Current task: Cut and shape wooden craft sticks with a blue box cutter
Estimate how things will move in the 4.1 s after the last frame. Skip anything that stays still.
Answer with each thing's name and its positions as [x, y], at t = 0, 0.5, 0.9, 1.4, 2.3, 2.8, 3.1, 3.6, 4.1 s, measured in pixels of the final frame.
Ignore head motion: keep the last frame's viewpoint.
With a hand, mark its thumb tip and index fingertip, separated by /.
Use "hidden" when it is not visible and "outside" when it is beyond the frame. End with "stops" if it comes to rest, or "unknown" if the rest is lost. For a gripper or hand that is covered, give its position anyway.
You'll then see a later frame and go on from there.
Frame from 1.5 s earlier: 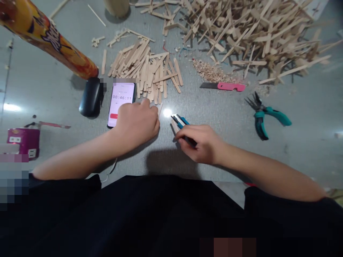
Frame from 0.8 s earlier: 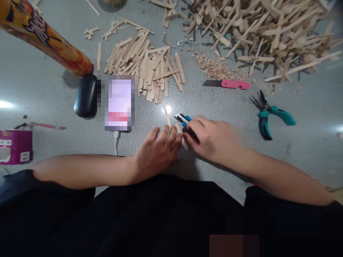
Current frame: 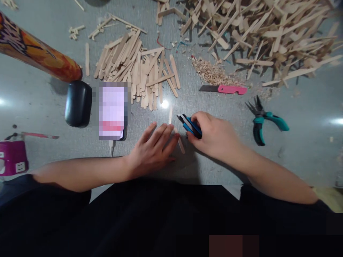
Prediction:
blue box cutter: [192, 127] [192, 128] [190, 125] [190, 125] [195, 117] [180, 125] [183, 124] [183, 123] [185, 121]
wooden craft stick: [170, 118] [164, 125] [166, 123] [166, 121] [162, 114] [160, 112] [161, 111] [162, 112] [163, 114]
left hand: [175, 155]/[177, 134] [162, 135]/[160, 135] [151, 130]/[154, 132] [158, 133]/[160, 129] [160, 122]/[158, 124] [165, 118]/[161, 122] [164, 120]/[160, 126] [163, 122]/[161, 127] [164, 123]/[162, 127]
right hand: [191, 132]/[192, 124] [189, 132]/[190, 123] [187, 129]/[189, 121] [187, 129]/[188, 120] [190, 125]/[188, 97] [186, 132]/[180, 122] [185, 130]/[174, 123] [187, 128]/[174, 122] [187, 128]/[175, 118]

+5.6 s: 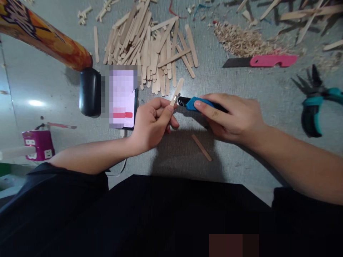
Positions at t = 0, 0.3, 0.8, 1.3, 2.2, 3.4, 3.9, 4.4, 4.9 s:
blue box cutter: [204, 106] [204, 106] [203, 109] [202, 113] [202, 116] [203, 110] [203, 112] [203, 115] [211, 104]
wooden craft stick: [176, 94] [176, 94] [171, 93] [174, 96] [175, 100] [177, 96] [168, 93] [175, 98] [174, 94]
left hand: [177, 105]/[175, 111] [178, 104]/[175, 109] [180, 102]/[174, 111] [181, 106]/[175, 117] [181, 111]/[179, 120] [172, 103]/[176, 114] [173, 98]/[165, 117] [181, 106]/[163, 123] [182, 104]/[177, 112]
right hand: [205, 114]/[191, 105] [206, 116]/[191, 105] [204, 115]/[193, 102] [205, 118]/[194, 109] [205, 121]/[195, 109] [205, 114]/[194, 104] [203, 116]/[195, 105] [201, 126]/[194, 109] [207, 117]/[206, 99]

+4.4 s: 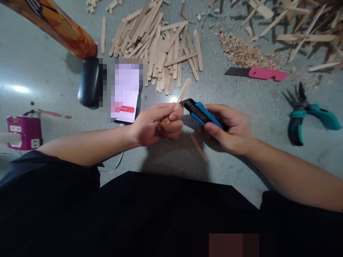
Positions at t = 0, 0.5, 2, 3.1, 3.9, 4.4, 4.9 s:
blue box cutter: [204, 116] [213, 106] [204, 110] [206, 109] [205, 110] stops
wooden craft stick: [182, 96] [180, 92] [181, 91] stops
left hand: [188, 103]/[166, 120] [188, 102]/[180, 111] [183, 105]/[177, 111] stops
right hand: [201, 126]/[196, 109] [208, 118]/[209, 101] [203, 120]/[201, 97] [204, 117]/[197, 96] stops

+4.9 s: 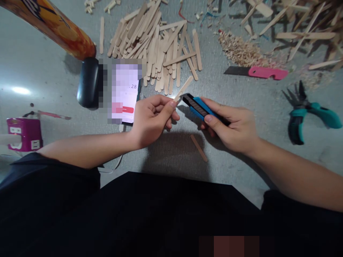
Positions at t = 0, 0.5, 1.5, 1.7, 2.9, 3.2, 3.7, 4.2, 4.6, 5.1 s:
blue box cutter: [204, 111] [204, 112] [204, 112] [201, 114] [205, 108] [218, 101] [226, 96] [262, 85] [263, 82] [243, 117]
wooden craft stick: [182, 90] [182, 90] [183, 88] [183, 89] [183, 90] [180, 100] [180, 118] [178, 119] [176, 113] [173, 105]
wooden craft stick: [199, 148] [199, 148] [199, 148] [199, 148] [199, 148] [199, 148] [199, 148] [195, 135] [195, 123] [193, 118]
left hand: [185, 99]/[177, 109] [185, 98]/[177, 110] [185, 99]/[178, 108] [187, 100]/[178, 107] [186, 100]/[179, 107] [177, 110]/[175, 100] [186, 148]/[183, 141] [186, 167]/[201, 143] [184, 156]/[200, 131] [183, 158]/[200, 128]
right hand: [203, 118]/[196, 98] [204, 118]/[196, 99] [203, 119]/[195, 100] [201, 121]/[193, 103] [204, 117]/[198, 97] [217, 105]/[215, 86] [228, 103]/[226, 83] [231, 102]/[259, 79] [242, 100]/[272, 60] [213, 115]/[229, 92]

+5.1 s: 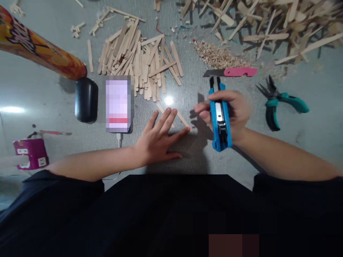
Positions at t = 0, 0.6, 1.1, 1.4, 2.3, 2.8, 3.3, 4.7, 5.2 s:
blue box cutter: [220, 116] [223, 120] [220, 131] [219, 131] [216, 131] [214, 132] [214, 132] [212, 133] [210, 133]
left hand: [179, 156]/[190, 128] [180, 156]/[189, 127] [179, 154]/[192, 124] [179, 154]/[192, 124] [179, 149]/[192, 124] [180, 151]/[193, 124] [179, 150]/[192, 121] stops
right hand: [197, 116]/[205, 96] [201, 123]/[191, 103] [192, 128]/[187, 120] [190, 129]/[189, 118] [189, 128]/[187, 119] [189, 128]/[185, 119] [188, 127]/[183, 116] stops

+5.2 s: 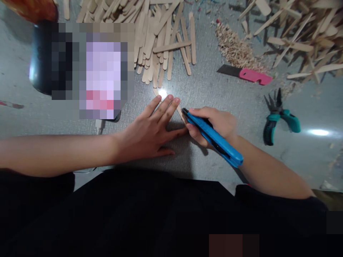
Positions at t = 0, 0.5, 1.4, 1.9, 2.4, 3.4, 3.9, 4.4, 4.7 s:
blue box cutter: [214, 138] [215, 139] [211, 142] [209, 144] [210, 148] [203, 153] [202, 152] [204, 152] [201, 151]
left hand: [173, 150]/[191, 122] [172, 150]/[191, 122] [171, 154]/[189, 124] [170, 155]/[189, 124] [168, 154]/[190, 124] [167, 152]/[186, 124] [166, 153]/[186, 126] [166, 152]/[184, 125] [167, 152]/[182, 124]
right hand: [187, 125]/[185, 114] [187, 125]/[183, 116] [187, 125]/[187, 118] [187, 127]/[183, 121] [189, 131]/[184, 126] [178, 145]/[182, 126] [183, 135]/[180, 125] [186, 136]/[184, 128] [182, 133]/[181, 127]

